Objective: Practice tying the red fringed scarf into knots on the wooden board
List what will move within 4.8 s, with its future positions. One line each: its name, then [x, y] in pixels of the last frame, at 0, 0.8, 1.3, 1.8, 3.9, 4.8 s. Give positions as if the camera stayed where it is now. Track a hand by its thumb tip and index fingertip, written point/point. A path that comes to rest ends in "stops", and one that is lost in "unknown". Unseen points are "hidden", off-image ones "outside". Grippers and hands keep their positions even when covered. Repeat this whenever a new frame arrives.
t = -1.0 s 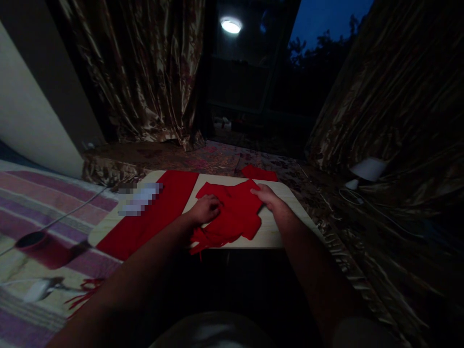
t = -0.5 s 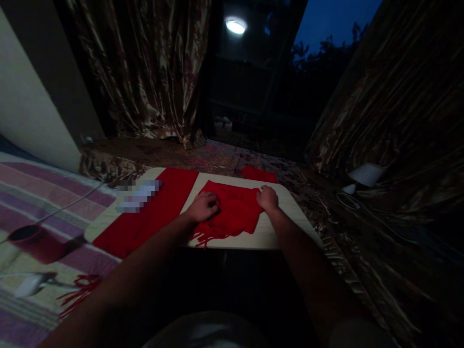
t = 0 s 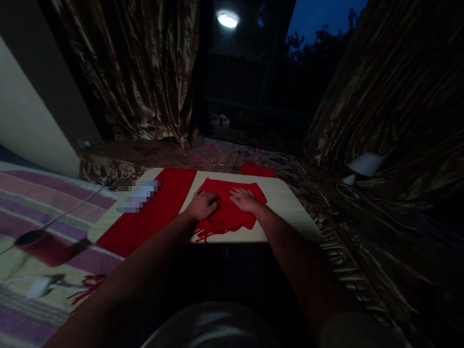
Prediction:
left hand: [217, 203]/[220, 200] [209, 233]/[203, 234] [220, 227]/[224, 212] [211, 202]/[209, 198] [210, 196]/[209, 188] [211, 194]/[210, 193]
right hand: [230, 197]/[229, 191] [230, 196]/[229, 190] [230, 197]/[229, 190] [230, 196]/[229, 190] [224, 200]/[220, 192] [244, 210]/[242, 202]

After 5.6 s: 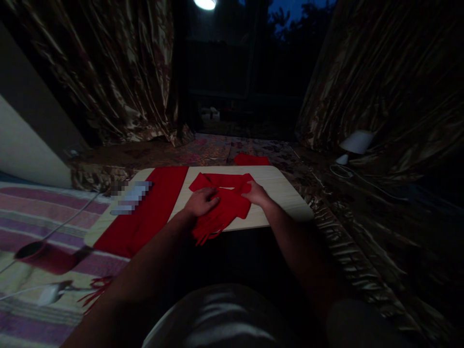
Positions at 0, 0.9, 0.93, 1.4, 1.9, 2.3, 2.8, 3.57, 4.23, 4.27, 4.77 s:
red fringed scarf: [223, 202] [227, 202] [227, 203] [228, 200] [228, 202] [229, 202] [229, 202] [225, 204] [232, 194] stops
left hand: [219, 198]/[218, 192] [236, 197]/[228, 190] [236, 198]/[228, 190] [235, 202]/[226, 191] [234, 202]/[226, 193] [234, 203]/[229, 186] [231, 201]/[223, 187] [206, 181]/[202, 182] [219, 168]/[215, 169] stops
right hand: [240, 196]/[245, 184] [233, 196]/[231, 189] [233, 196]/[231, 188] [237, 189]/[234, 181] [243, 197]/[241, 187] [247, 190]/[248, 186] [237, 192]/[240, 182] [250, 184]/[250, 184] [252, 171]/[256, 173] stops

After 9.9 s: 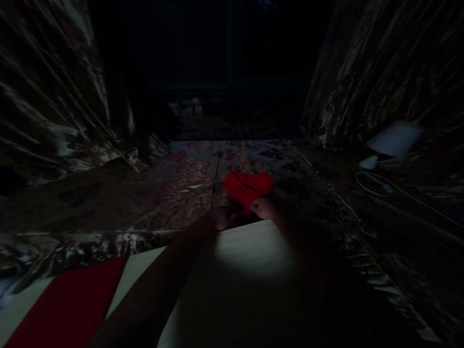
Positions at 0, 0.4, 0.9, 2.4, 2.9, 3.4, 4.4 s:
red fringed scarf: [69, 304] [69, 304] [69, 304] [118, 295] [127, 311] hidden [128, 318]
left hand: [234, 217]/[233, 214] [224, 288]/[220, 255] outside/[200, 333] outside outside outside outside
right hand: [249, 206]/[249, 205] [233, 278]/[239, 248] [226, 315]/[230, 278] outside outside unknown

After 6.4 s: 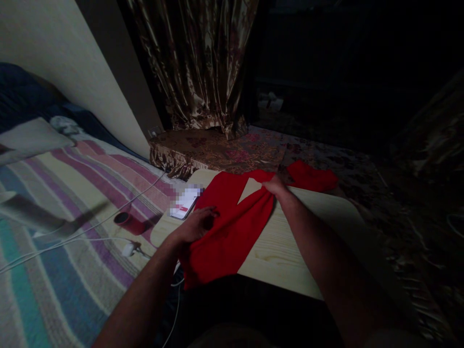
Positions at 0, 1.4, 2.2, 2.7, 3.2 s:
red fringed scarf: [233, 230] [272, 257] [249, 296] [239, 253] [256, 261]
left hand: [216, 232]/[219, 219] [268, 261]/[260, 228] [201, 347]/[201, 333] [135, 266]/[138, 251] [120, 257]/[121, 253]
right hand: [262, 181]/[264, 176] [277, 234]/[278, 237] [296, 278]/[292, 268] [384, 252]/[380, 239] outside

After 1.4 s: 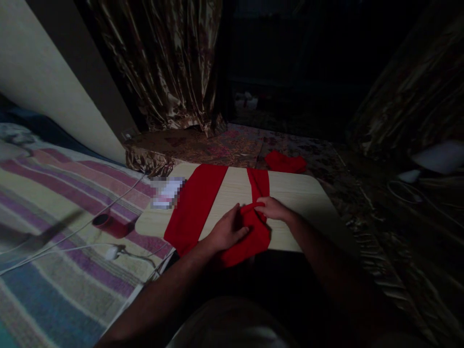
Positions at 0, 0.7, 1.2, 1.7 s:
red fringed scarf: [252, 227] [231, 254] [220, 224] [233, 224]
left hand: [247, 229]/[239, 205] [190, 290]/[190, 285] [122, 248]/[124, 238] [105, 246]/[105, 245]
right hand: [255, 210]/[256, 211] [270, 237]/[267, 231] [332, 205]/[330, 197] [394, 180]/[383, 174]

